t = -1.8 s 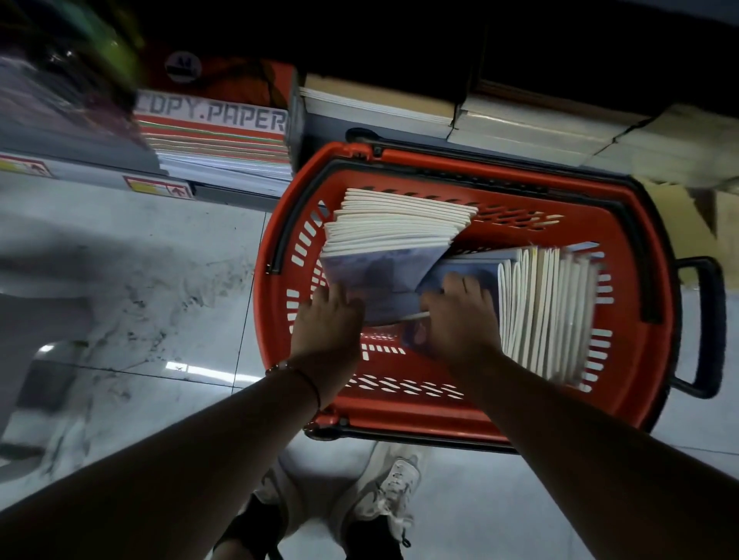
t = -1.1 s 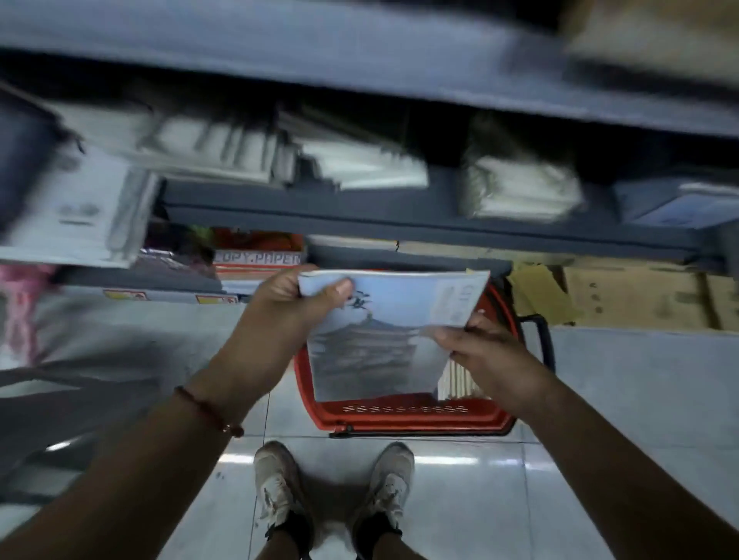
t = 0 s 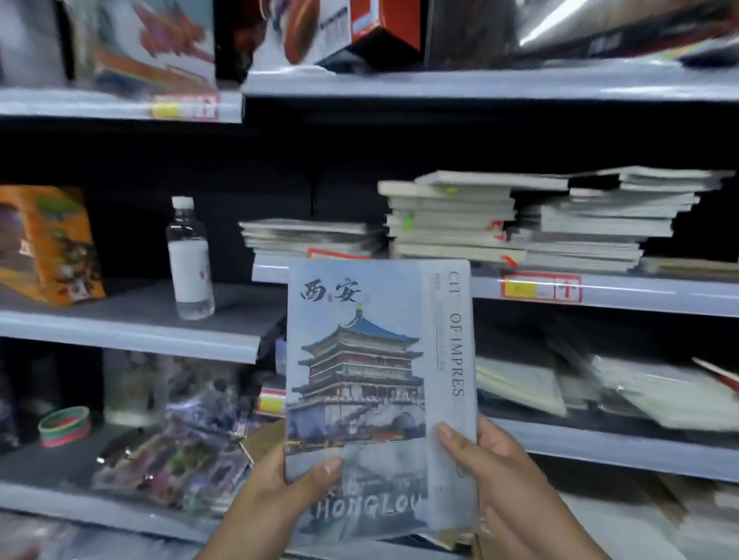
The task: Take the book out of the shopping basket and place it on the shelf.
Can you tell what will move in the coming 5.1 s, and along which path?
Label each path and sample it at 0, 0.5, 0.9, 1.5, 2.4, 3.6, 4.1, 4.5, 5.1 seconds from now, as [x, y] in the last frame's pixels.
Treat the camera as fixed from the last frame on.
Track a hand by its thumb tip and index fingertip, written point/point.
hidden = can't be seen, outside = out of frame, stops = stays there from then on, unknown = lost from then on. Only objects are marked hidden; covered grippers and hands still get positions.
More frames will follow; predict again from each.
blue book with Xi'an bell tower cover: [381, 398] [263, 234] [267, 217] [263, 212] [241, 220] stops
left hand: [349, 457]/[335, 434] [215, 258]/[202, 183] [232, 238]/[254, 232] [249, 216]/[259, 215] [303, 436]/[309, 402] outside outside outside outside
right hand: [431, 434]/[419, 410] [324, 244]/[315, 240] [315, 198]/[322, 222] [312, 232]/[285, 222] [335, 435]/[334, 392] outside outside outside outside

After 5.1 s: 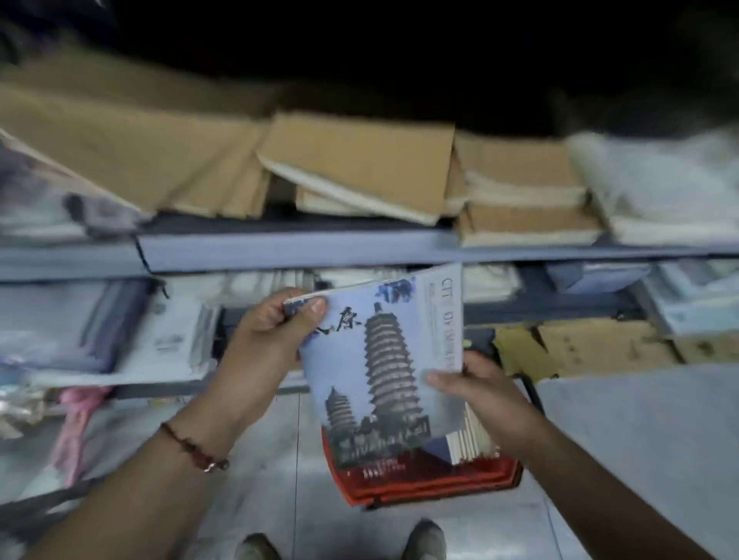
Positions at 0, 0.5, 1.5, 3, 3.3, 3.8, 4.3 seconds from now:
right hand: [426, 373]/[418, 352] outside unknown

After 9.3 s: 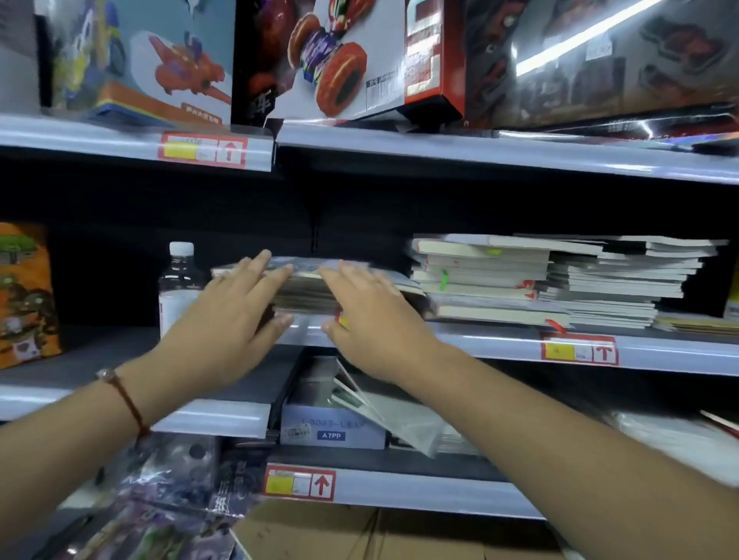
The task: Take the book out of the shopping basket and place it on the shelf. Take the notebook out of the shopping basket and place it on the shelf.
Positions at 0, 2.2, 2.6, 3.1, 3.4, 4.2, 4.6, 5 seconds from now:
left hand: [292, 315]/[287, 272] outside outside outside outside outside outside outside
right hand: [324, 316]/[322, 260] outside outside outside outside outside outside outside

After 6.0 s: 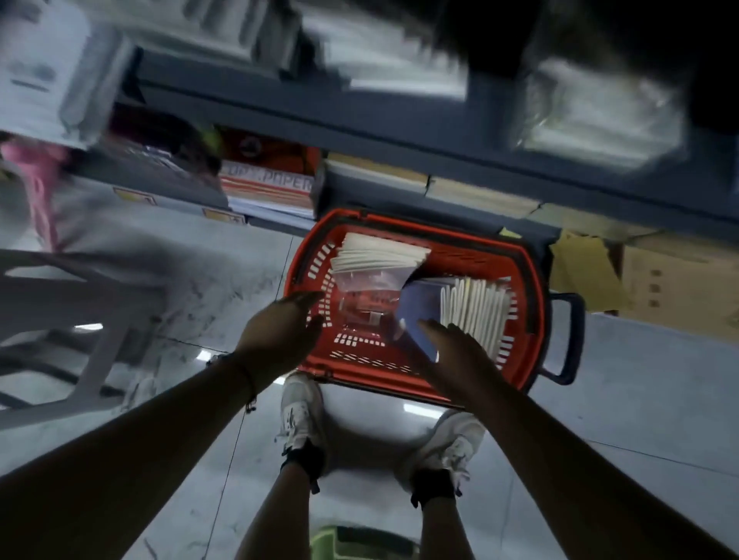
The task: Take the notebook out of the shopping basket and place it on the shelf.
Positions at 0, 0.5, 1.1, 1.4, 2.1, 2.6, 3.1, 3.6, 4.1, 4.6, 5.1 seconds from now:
thin white English exercise notebook: [372, 278] [372, 279] [380, 304] [391, 315] [695, 258] outside outside outside outside outside outside
left hand: [322, 311]/[325, 294] [338, 289]/[346, 264] [355, 291]/[357, 294] [369, 258]/[373, 265] unknown
right hand: [399, 348]/[418, 318] [380, 304]/[388, 276] [406, 297]/[404, 293] [432, 279]/[436, 269] unknown

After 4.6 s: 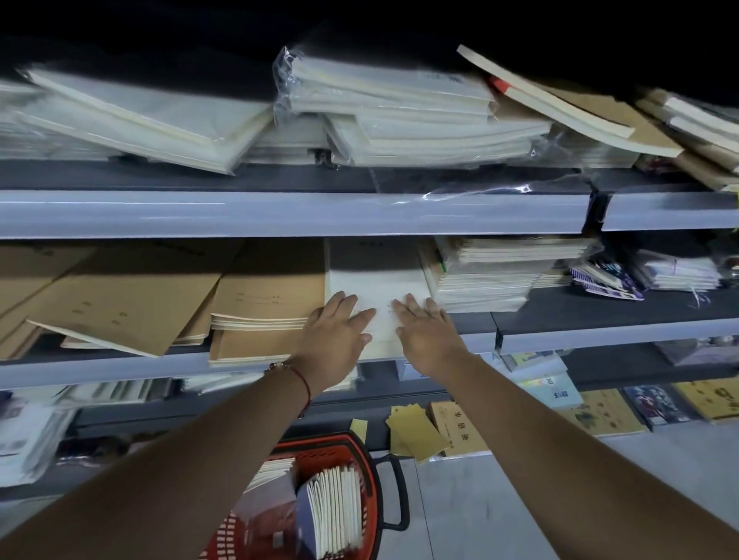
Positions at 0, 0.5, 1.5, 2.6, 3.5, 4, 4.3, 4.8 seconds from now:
thin white English exercise notebook: [376, 289] [402, 283] [402, 283] [402, 283] [402, 283] [402, 283] [402, 283] hidden
thin white notebook: [266, 494] [266, 494] [266, 494] [241, 524] [226, 439] [284, 395] [354, 355] [384, 306]
left hand: [367, 330]/[373, 302] [223, 502]/[226, 465] [235, 520]/[239, 491] [207, 500]/[214, 497] [120, 535]/[163, 479] [217, 428]/[224, 401] [320, 450]/[319, 369] [372, 373]/[370, 370]
right hand: [402, 325]/[396, 296] [276, 497]/[280, 451] [257, 508]/[260, 481] [260, 494]/[264, 485] [253, 456]/[249, 440] [315, 457]/[310, 430] [398, 390]/[391, 376] [422, 387]/[409, 355]

